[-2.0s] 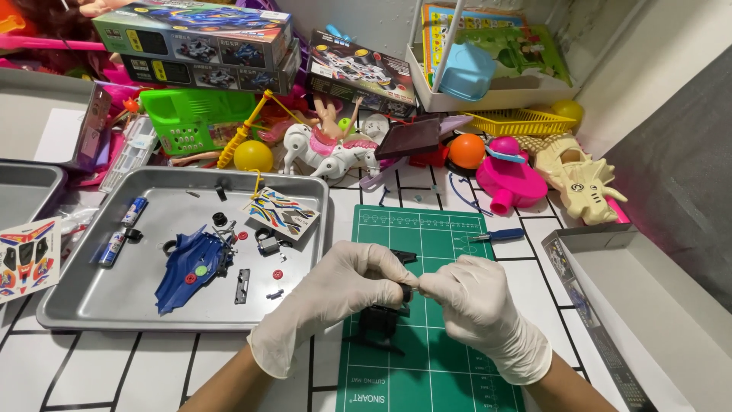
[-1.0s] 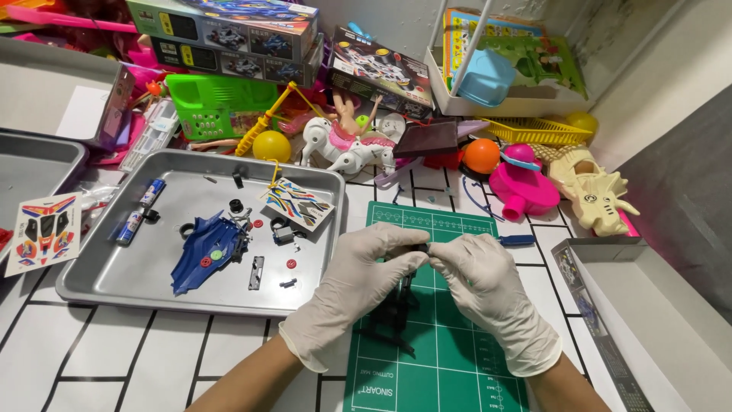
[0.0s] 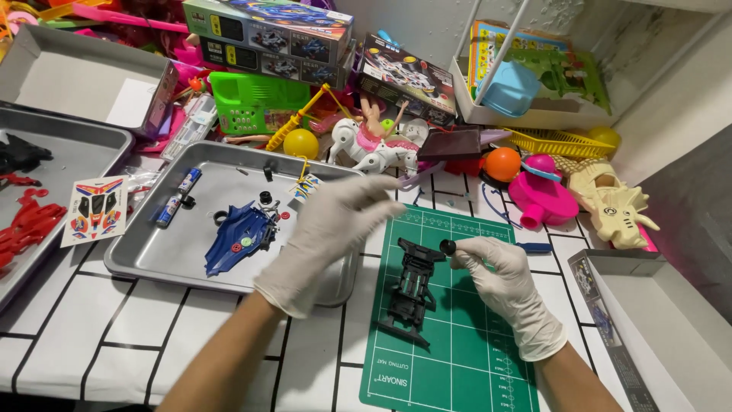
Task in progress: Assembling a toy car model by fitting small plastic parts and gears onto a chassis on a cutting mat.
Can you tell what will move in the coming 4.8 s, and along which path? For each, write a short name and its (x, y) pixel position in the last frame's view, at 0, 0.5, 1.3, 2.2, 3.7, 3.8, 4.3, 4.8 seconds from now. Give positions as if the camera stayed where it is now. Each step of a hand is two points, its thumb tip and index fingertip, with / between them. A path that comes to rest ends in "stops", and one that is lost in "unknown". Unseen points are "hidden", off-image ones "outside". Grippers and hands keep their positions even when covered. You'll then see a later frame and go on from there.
black wheel hub on a metal axle: (447, 246) (451, 240) (459, 255) (450, 271) (459, 262) (457, 264) (457, 263) (451, 266)
black rubber tire: (269, 172) (324, 193) (444, 241) (452, 270) (462, 261) (460, 262) (460, 261) (452, 265)
left hand: (391, 211)/(397, 188) (266, 169)/(262, 165) (439, 249)/(449, 229) (442, 274)/(444, 261) (449, 272)/(451, 248) (448, 275)/(450, 251) (448, 264)/(448, 254) (446, 267)/(448, 249)
right hand: (458, 249)/(446, 248) (456, 250)/(449, 240) (469, 261)/(464, 252) (458, 275)/(452, 263) (468, 265)/(465, 254) (466, 266)/(463, 254) (466, 268)/(457, 262) (461, 268)/(455, 259)

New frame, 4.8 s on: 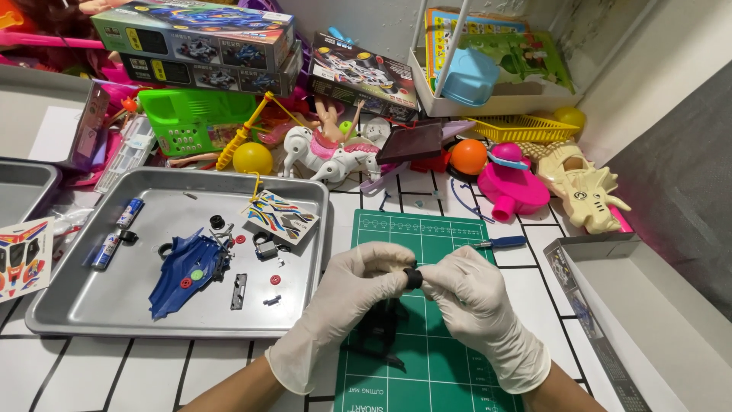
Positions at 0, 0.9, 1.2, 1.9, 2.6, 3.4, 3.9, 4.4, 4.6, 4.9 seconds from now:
black wheel hub on a metal axle: (414, 278) (413, 297) (417, 277) (416, 281) (413, 296) (416, 290) (412, 276) (410, 271) (409, 280) (408, 298)
black rubber tire: (413, 278) (413, 297) (417, 277) (416, 281) (413, 296) (416, 290) (412, 276) (410, 271) (409, 280) (408, 298)
left hand: (410, 279)/(411, 258) (414, 304)/(411, 288) (417, 286)/(415, 259) (415, 278)/(417, 271) (412, 295)/(408, 288) (414, 299)/(415, 278) (411, 290)/(411, 264) (407, 285)/(408, 262) (410, 291)/(407, 268) (410, 306)/(407, 285)
right hand: (425, 279)/(416, 272) (442, 288)/(420, 288) (428, 276)/(420, 270) (430, 275)/(418, 270) (433, 282)/(415, 287) (431, 283)/(422, 288) (425, 278)/(419, 287) (423, 276)/(414, 280) (425, 278)/(417, 282) (443, 286)/(415, 285)

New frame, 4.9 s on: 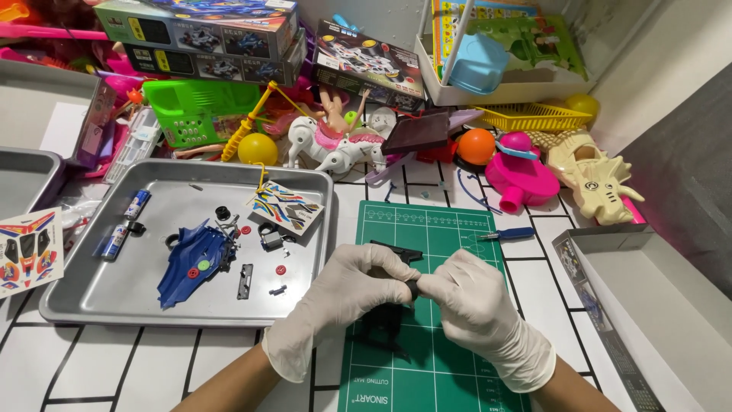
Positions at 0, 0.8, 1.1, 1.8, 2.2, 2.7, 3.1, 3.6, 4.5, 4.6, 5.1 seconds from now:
black wheel hub on a metal axle: (412, 290) (414, 274) (412, 272) (411, 285) (408, 283) (406, 256) (405, 254) (408, 256) (412, 253) (429, 238) (459, 228)
black rubber tire: (412, 290) (414, 274) (412, 272) (411, 285) (408, 283) (404, 255) (403, 252) (407, 254) (411, 253) (428, 238) (459, 228)
left hand: (414, 298)/(411, 277) (418, 287)/(416, 262) (413, 272)/(419, 256) (412, 282)/(413, 283) (411, 281)/(411, 279) (414, 262)/(416, 243) (411, 255)/(415, 234) (416, 261)/(419, 236) (412, 261)/(414, 234) (402, 247)/(405, 223) (362, 211)/(365, 188)
right hand: (447, 278)/(419, 277) (435, 273)/(413, 268) (430, 276)/(413, 271) (450, 274)/(420, 272) (441, 273)/(416, 274) (424, 262)/(416, 253) (428, 262)/(423, 250) (423, 258)/(420, 250) (430, 256)/(430, 246) (443, 240)/(445, 228) (463, 221)/(464, 212)

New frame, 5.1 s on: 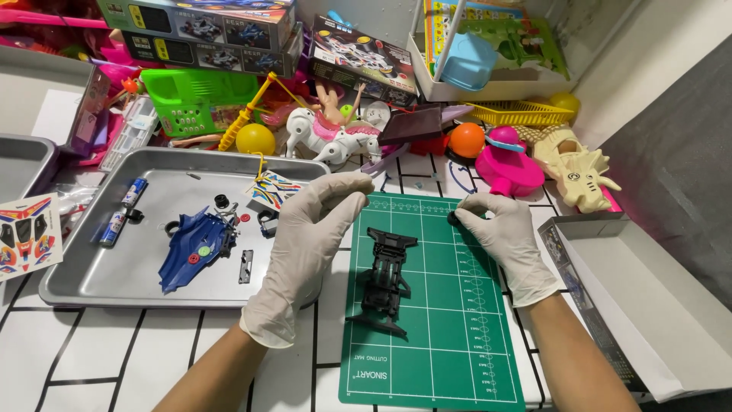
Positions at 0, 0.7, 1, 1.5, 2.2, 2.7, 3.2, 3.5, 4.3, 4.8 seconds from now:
blue-handled screwdriver: (502, 222) (501, 224) (474, 215) (275, 233) (301, 251) stops
blue toy car body shell: (194, 248) (194, 248) (194, 248) (194, 248) (194, 248) (194, 248) (194, 248) (194, 250) (146, 247) (125, 249)
thin metal axle: hidden hidden hidden hidden hidden hidden hidden hidden (197, 219) (210, 207)
left hand: (367, 196)/(369, 174) (330, 174)/(335, 157) (281, 152)/(287, 134) (189, 210)/(191, 194) (225, 200)/(230, 193) (209, 182)/(217, 168) (162, 229)/(159, 208) (186, 236)/(176, 223) (170, 210)/(156, 204) (190, 212)/(189, 204)
right hand: (457, 211)/(458, 203) (490, 231)/(482, 220) (469, 230)/(463, 208) (281, 253)/(268, 260) (398, 247)/(381, 252) (415, 247)/(400, 246) (424, 248)/(412, 238) (427, 247)/(416, 236) stops

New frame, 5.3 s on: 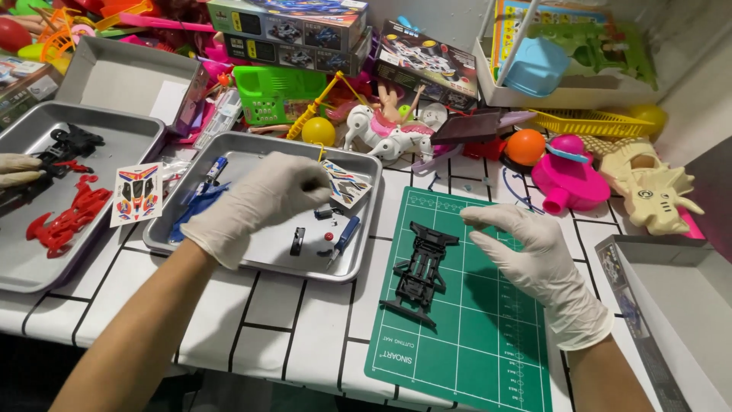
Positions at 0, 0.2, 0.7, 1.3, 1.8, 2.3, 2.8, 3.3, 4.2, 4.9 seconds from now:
black wheel hub: hidden (403, 216) (437, 217) (439, 210) (445, 216) (449, 226) (449, 226) (448, 230) (450, 237) (445, 236)
thin metal axle: (335, 198) (365, 202) (462, 218) (462, 227) (461, 231) (458, 231) (456, 231) (455, 234) hidden (455, 238)
left hand: (322, 198)/(326, 194) (415, 224)/(422, 219) (457, 220)/(463, 213) (435, 216)/(454, 200) (442, 220)/(453, 206) (444, 230)/(459, 217) (445, 232)/(458, 216) (445, 235)/(457, 219) (450, 242)/(456, 220) (449, 232)/(458, 225)
right hand: (469, 233)/(461, 214) (446, 254)/(453, 204) (467, 217)/(468, 207) (472, 231)/(465, 220) (472, 233)/(468, 226) (466, 240)/(462, 231) (465, 241)/(461, 231) (465, 243)/(460, 233) (459, 244)/(454, 242) (459, 243)/(450, 251)

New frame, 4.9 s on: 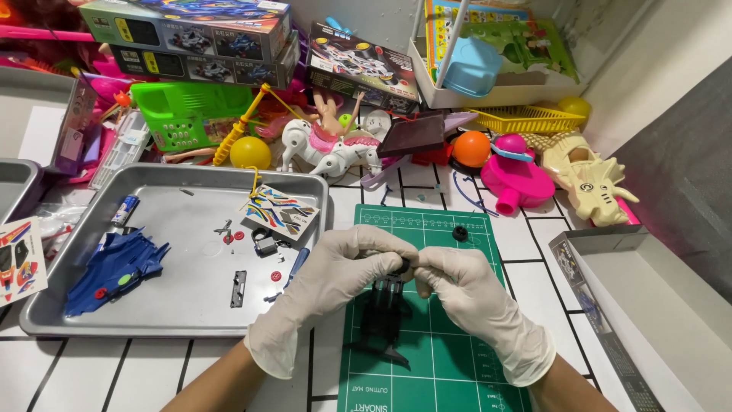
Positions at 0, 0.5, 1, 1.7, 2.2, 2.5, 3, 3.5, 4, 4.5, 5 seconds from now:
black wheel hub: (403, 265) (406, 277) (402, 265) (407, 256) (409, 263) (406, 252) (408, 259) (403, 259) (410, 244) (421, 235) (423, 242)
black rubber tire: (261, 235) (261, 235) (261, 235) (261, 235) (261, 235) (261, 235) (261, 235) (261, 235) (299, 233) (346, 231) (403, 229)
left hand: (406, 264)/(414, 253) (405, 280)/(404, 270) (399, 264)/(408, 254) (412, 265)/(409, 242) (407, 260)/(410, 246) (406, 255)/(413, 234) (408, 266)/(408, 248) (403, 267)/(407, 248) (255, 228)/(248, 232) (258, 225)/(254, 217) (405, 242)/(410, 210)
right hand: (418, 269)/(409, 280) (435, 275)/(414, 278) (417, 278)/(408, 277) (426, 256)/(403, 263) (438, 268)/(400, 261) (421, 251)/(403, 260) (419, 257)/(403, 273) (417, 261)/(397, 270) (419, 249)/(409, 248) (428, 246)/(417, 241) (429, 246)/(420, 244)

